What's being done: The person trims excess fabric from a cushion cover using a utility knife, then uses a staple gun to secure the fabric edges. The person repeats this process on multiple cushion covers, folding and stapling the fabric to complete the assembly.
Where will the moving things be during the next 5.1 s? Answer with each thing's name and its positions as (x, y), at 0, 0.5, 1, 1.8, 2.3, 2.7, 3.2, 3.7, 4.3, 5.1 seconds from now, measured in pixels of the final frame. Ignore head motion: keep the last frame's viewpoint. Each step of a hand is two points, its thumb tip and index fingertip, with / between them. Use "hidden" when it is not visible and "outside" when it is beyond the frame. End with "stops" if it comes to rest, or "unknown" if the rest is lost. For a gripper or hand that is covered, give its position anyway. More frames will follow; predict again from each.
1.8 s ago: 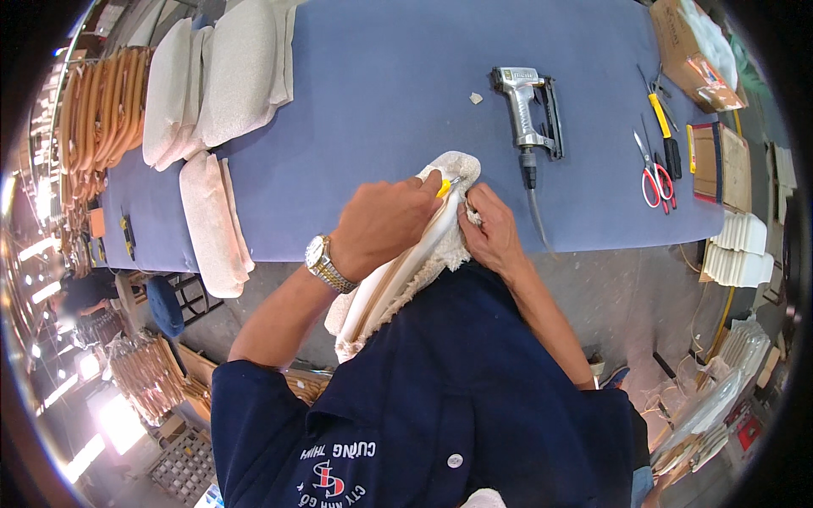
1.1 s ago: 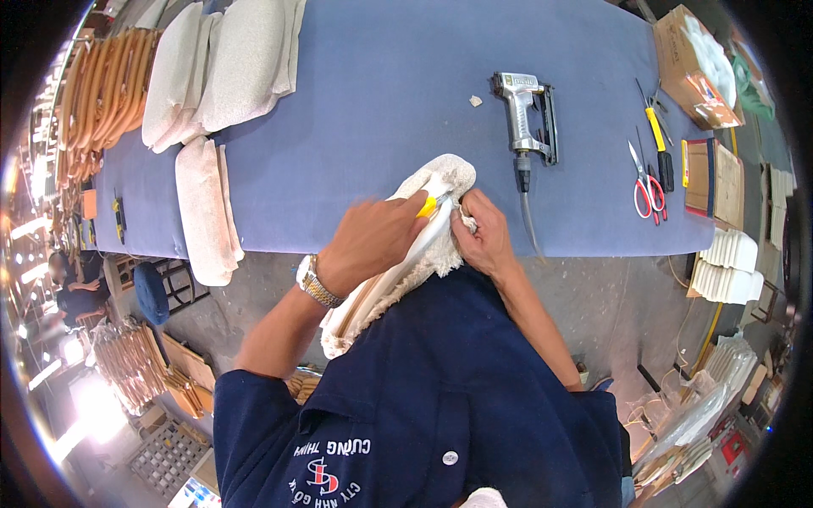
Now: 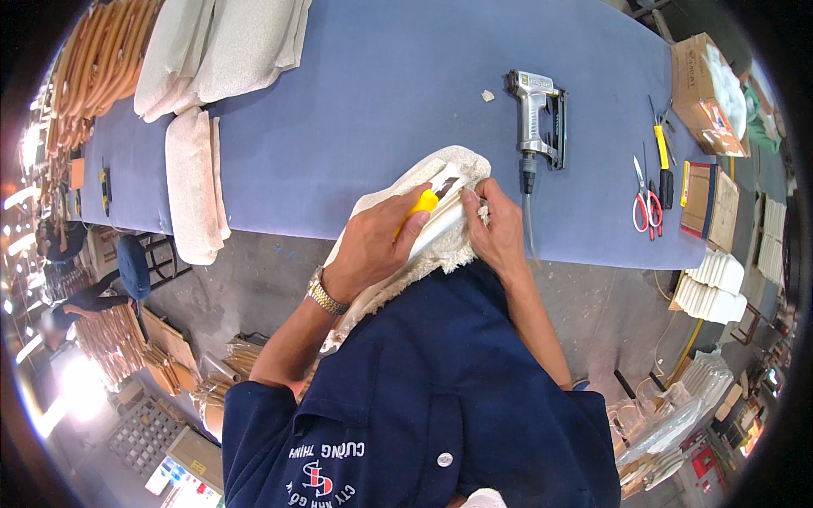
beige fabric-covered cushion panel: (415, 249) (427, 249) (428, 252) (429, 254) (427, 253) (422, 251) (421, 247) (431, 239) (397, 223) (386, 222)
yellow utility knife: (426, 202) (441, 200) (449, 192) (438, 204) (436, 203) (433, 195) (432, 195) (431, 210) (567, 209) (602, 194)
left hand: (423, 215)/(426, 186) (436, 215)/(439, 185) (443, 206)/(442, 178) (432, 220)/(431, 190) (436, 218)/(433, 186) (431, 209)/(430, 182) (428, 209)/(427, 184) (428, 224)/(430, 190) (518, 231)/(528, 171) (462, 248)/(477, 183)
right hand: (463, 194)/(478, 199) (469, 196)/(478, 199) (468, 194)/(476, 197) (460, 199)/(476, 200) (473, 194)/(483, 195) (471, 189)/(480, 191) (465, 189)/(488, 162) (478, 193)/(492, 168) (577, 182)/(570, 187) (471, 217)/(467, 219)

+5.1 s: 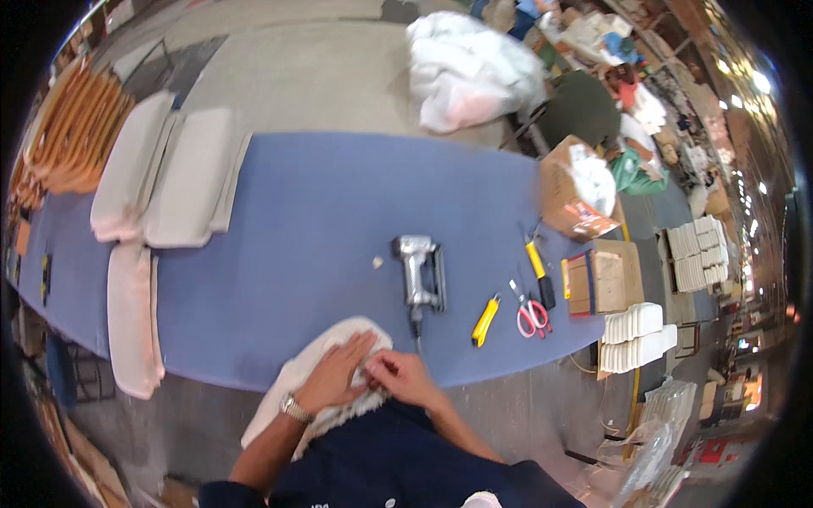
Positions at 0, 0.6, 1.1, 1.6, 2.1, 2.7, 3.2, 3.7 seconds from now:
beige fabric-covered cushion panel: (305, 373) (307, 382) (301, 368) (320, 388) (317, 378) (315, 388) (301, 362) (302, 366)
silver pneumatic staple gun: (418, 271) (418, 271) (418, 271) (418, 271) (418, 271) (418, 271) (423, 265) (444, 342)
left hand: (369, 389)/(373, 338) (369, 378)/(381, 351) (360, 370)/(367, 348) (345, 350)/(350, 333) (361, 329)/(374, 311) (365, 348)/(373, 312) (368, 353)/(364, 316) (373, 355)/(363, 319)
right hand: (371, 365)/(369, 366) (396, 348)/(382, 384) (371, 355)/(368, 378) (362, 352)/(358, 372) (357, 346)/(349, 363) (368, 353)/(360, 370) (407, 289)/(418, 262) (427, 352)/(436, 334)

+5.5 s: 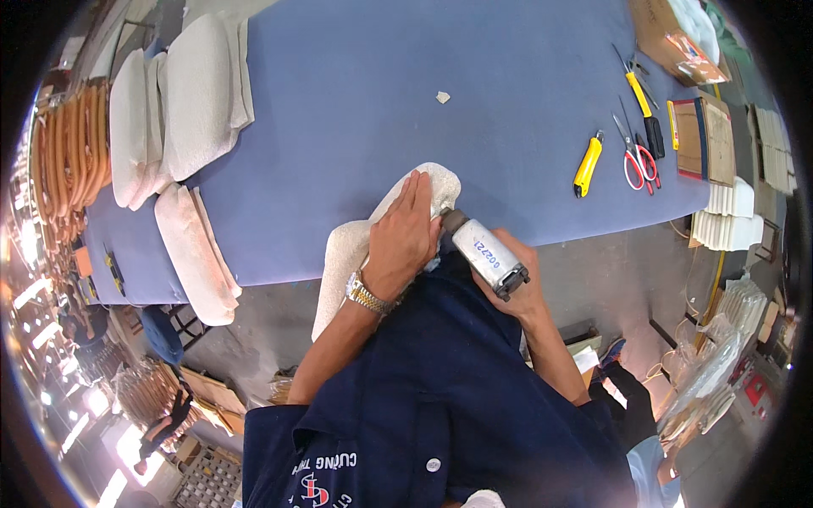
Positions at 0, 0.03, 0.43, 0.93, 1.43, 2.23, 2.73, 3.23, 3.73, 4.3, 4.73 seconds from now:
beige fabric-covered cushion panel: (361, 248) (359, 246) (361, 238) (368, 239) (363, 241) (405, 271) (390, 268) (405, 264) (409, 258) (405, 263) (367, 247)
yellow utility knife: (587, 165) (587, 165) (587, 165) (587, 165) (587, 165) (550, 131) (373, 206) (412, 224) (415, 219) (407, 229) (389, 256)
silver pneumatic staple gun: (485, 253) (485, 252) (482, 245) (480, 243) (529, 187) (519, 178) stops
left hand: (433, 219)/(423, 171) (432, 219)/(423, 172) (426, 220)/(423, 171) (427, 220)/(424, 168) (444, 212)/(419, 166) (412, 182)/(406, 139) (381, 219)/(373, 195) (407, 244)/(404, 207) (410, 242)/(406, 201) (403, 253)/(397, 214) (394, 272)/(388, 233)
right hand: (471, 266)/(478, 244) (471, 267)/(478, 244) (468, 260)/(473, 238) (465, 255)/(473, 231) (518, 199)/(532, 178) (532, 159)/(546, 136) (433, 222)/(445, 208) (444, 214)/(451, 215) (442, 208)/(449, 210) (437, 209)/(444, 210) (430, 221)/(438, 221)

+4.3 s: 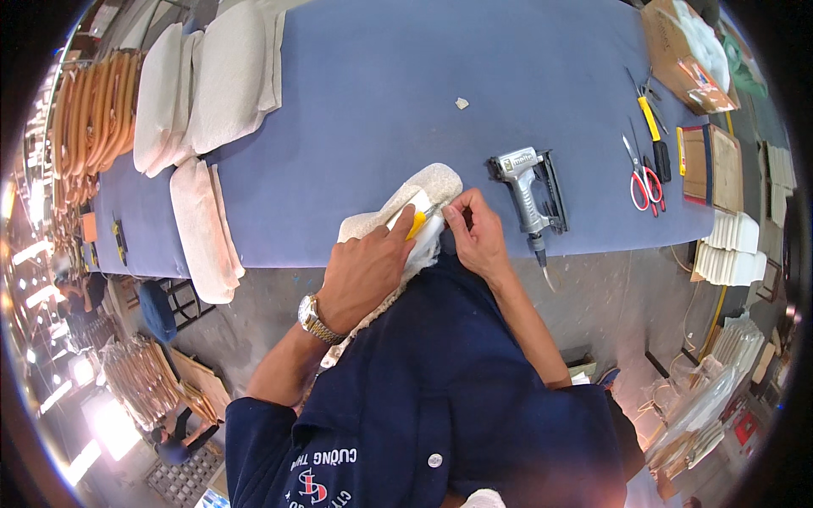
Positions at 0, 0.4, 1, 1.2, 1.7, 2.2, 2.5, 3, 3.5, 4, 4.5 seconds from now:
beige fabric-covered cushion panel: (410, 260) (375, 241) (369, 241) (366, 240) (375, 234) (375, 244) (375, 244) (375, 244) (375, 244) (363, 252) (347, 184)
yellow utility knife: (415, 225) (395, 249) (408, 237) (410, 234) (397, 241) (360, 200) (386, 153) (504, 185) (478, 139) (502, 150) (522, 158)
left hand: (409, 246)/(408, 209) (398, 263)/(397, 225) (406, 257)/(403, 217) (406, 255)/(404, 216) (395, 258)/(399, 220) (368, 213)/(362, 175) (386, 169)/(382, 128) (496, 216)/(495, 171) (303, 347)/(310, 339) (248, 341)/(277, 302) (151, 237)/(230, 191)
right hand: (446, 209)/(453, 211) (439, 219)/(446, 221) (448, 221)/(452, 222) (445, 221)/(450, 221) (453, 210)/(454, 214) (583, 292)/(580, 294) (560, 321)/(554, 323) (547, 179)/(506, 163) (462, 141)/(458, 134) (482, 143)/(474, 149) (493, 152)/(490, 154)

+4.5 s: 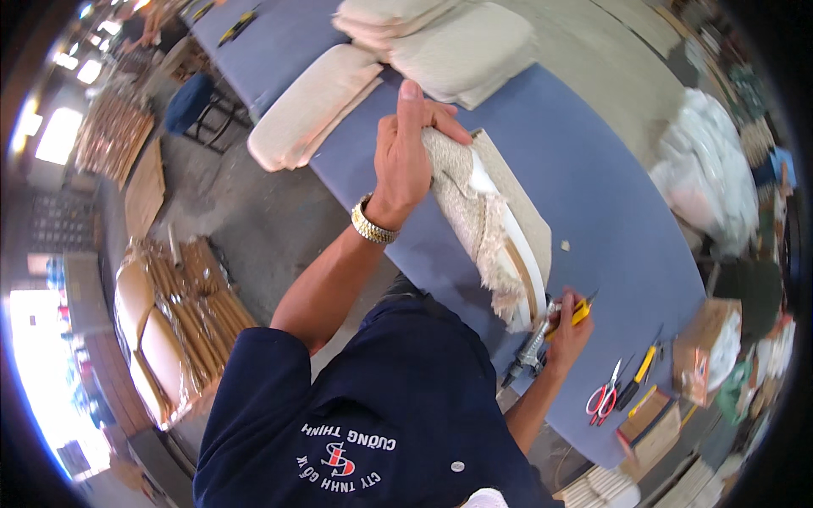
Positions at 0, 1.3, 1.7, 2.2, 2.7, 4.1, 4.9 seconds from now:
beige fabric-covered cushion panel: (495, 222) (564, 198) (546, 207) (526, 238) (486, 290) (483, 254) (490, 263)
yellow utility knife: (575, 314) (633, 191) (604, 164) (627, 235) (562, 291) (530, 250) (539, 256)
left hand: (402, 82)/(463, 139) (571, 254)/(570, 177) (540, 203)/(537, 145) (561, 162)/(529, 185) (554, 263)/(541, 260) (541, 207)/(544, 204) (546, 216)/(551, 210)
right hand: (564, 294)/(559, 292) (610, 167)/(610, 187) (575, 143)/(586, 170) (620, 195)/(612, 215) (568, 267)/(557, 276) (533, 244)/(531, 246) (541, 248)/(539, 254)

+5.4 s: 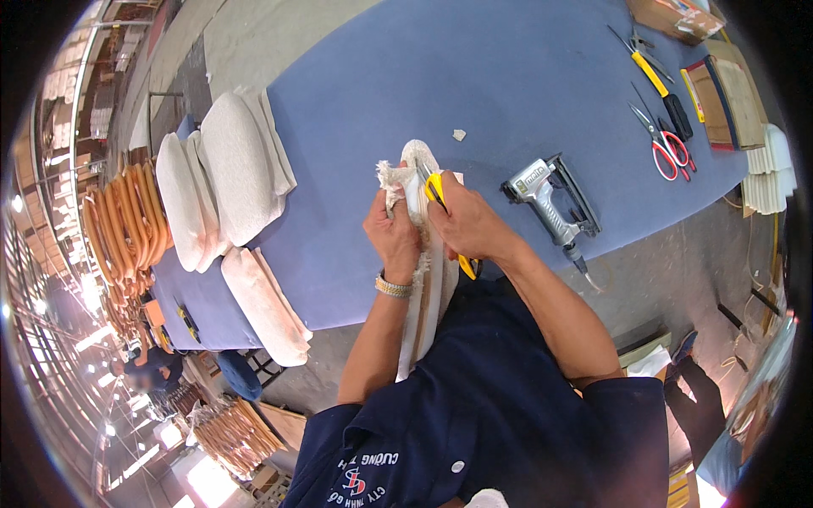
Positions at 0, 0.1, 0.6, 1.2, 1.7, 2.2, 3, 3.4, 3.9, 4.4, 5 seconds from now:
yellow utility knife: (441, 206) (441, 207) (443, 213) (444, 215) (435, 162) (448, 164) (381, 229) (408, 204) (412, 195) (411, 195) (424, 192)
left hand: (399, 184)/(399, 167) (400, 187)/(401, 170) (400, 187)/(404, 172) (416, 182)/(402, 157) (405, 171)/(401, 154) (409, 170)/(404, 158) (398, 218)/(391, 196) (419, 206)/(402, 183) (422, 195)/(405, 176) (421, 193)/(405, 177) (431, 197)/(416, 191)
right hand: (431, 202)/(442, 203) (432, 204)/(443, 203) (434, 215)/(446, 211) (431, 212)/(444, 205) (425, 170)/(441, 161) (427, 161)/(437, 157) (431, 184)/(434, 157) (431, 178)/(440, 176) (432, 177)/(440, 175) (432, 175)/(441, 175) (441, 171)/(448, 171)

